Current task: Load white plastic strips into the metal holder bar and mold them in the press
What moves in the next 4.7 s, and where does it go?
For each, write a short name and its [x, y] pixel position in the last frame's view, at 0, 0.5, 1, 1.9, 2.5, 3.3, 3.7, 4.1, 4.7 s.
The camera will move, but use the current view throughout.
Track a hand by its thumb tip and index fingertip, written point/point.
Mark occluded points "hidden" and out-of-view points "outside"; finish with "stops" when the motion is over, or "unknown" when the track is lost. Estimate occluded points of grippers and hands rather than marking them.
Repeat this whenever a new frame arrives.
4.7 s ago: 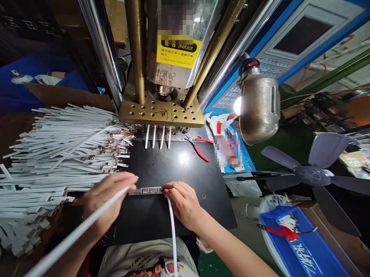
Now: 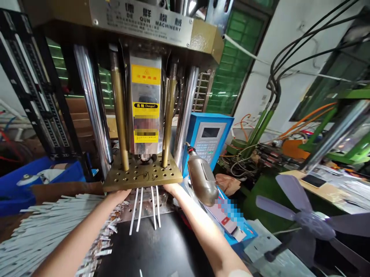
white plastic runner: hidden outside outside outside outside [170, 246] hidden hidden hidden

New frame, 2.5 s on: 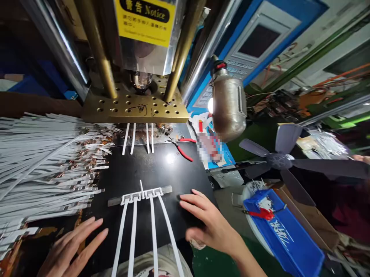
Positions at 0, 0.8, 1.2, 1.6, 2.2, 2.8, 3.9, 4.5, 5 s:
metal holder bar: [140, 196] hidden hidden [145, 195] [126, 202] [126, 202] [140, 197] [135, 199] [138, 198]
white plastic runner: [142, 194] [166, 167] hidden hidden hidden hidden hidden hidden hidden
white plastic strip: hidden hidden hidden hidden hidden [158, 162] [153, 242] stops
right hand: [181, 229]/[176, 202] [170, 153]/[165, 153] [227, 192]/[222, 186] [158, 201]/[146, 201] [94, 182]/[91, 183] [168, 173]/[166, 175] [153, 199]/[144, 203] [94, 184]/[92, 184] [166, 187]/[162, 190]

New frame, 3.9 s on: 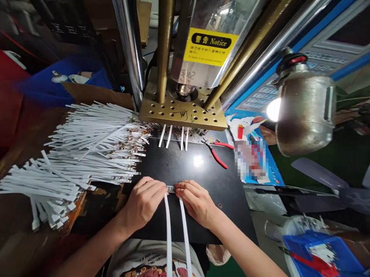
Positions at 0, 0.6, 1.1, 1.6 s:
white plastic strip: hidden hidden [248, 205] [194, 236]
left hand: [163, 192]/[168, 194] [102, 181]/[112, 178] [114, 169]/[117, 165] [142, 175]/[146, 173]
right hand: [183, 195]/[174, 195] [135, 166]/[132, 166] [198, 187]/[193, 189] [188, 193]/[183, 196]

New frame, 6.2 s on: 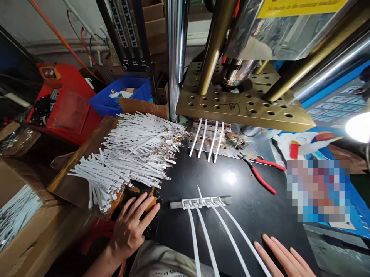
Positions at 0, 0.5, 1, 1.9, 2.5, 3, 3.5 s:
metal holder bar: [201, 202] [201, 202] [202, 202] [204, 205] [208, 205] [212, 197] [183, 202]
white plastic runner: [202, 202] [202, 202] [202, 202] outside hidden hidden hidden
bunch of molded white strips: hidden hidden hidden hidden [220, 256] [207, 219] [80, 173]
left hand: [137, 221]/[159, 205] [138, 221]/[160, 205] [174, 220]/[174, 199] [182, 202]/[184, 197] [204, 214]/[215, 213] [193, 204]/[199, 194] [100, 177]/[103, 182]

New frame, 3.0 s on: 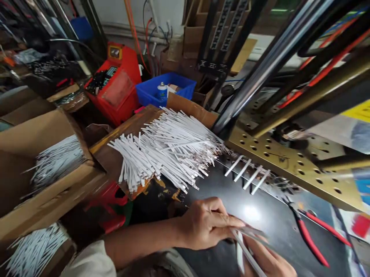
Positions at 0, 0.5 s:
metal holder bar: [246, 229] [200, 216]
bunch of molded white strips: [246, 254] [123, 148]
left hand: [241, 232]/[243, 223] [138, 159]/[137, 164]
right hand: [237, 235]/[226, 224] [215, 231]/[210, 219]

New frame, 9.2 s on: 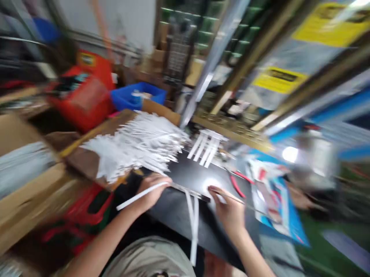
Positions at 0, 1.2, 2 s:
metal holder bar: [188, 191] [198, 193] [193, 187]
white plastic strip: [142, 195] [177, 192] [181, 198]
left hand: [172, 186]/[173, 184] [181, 186]/[186, 185] [174, 178]/[182, 179]

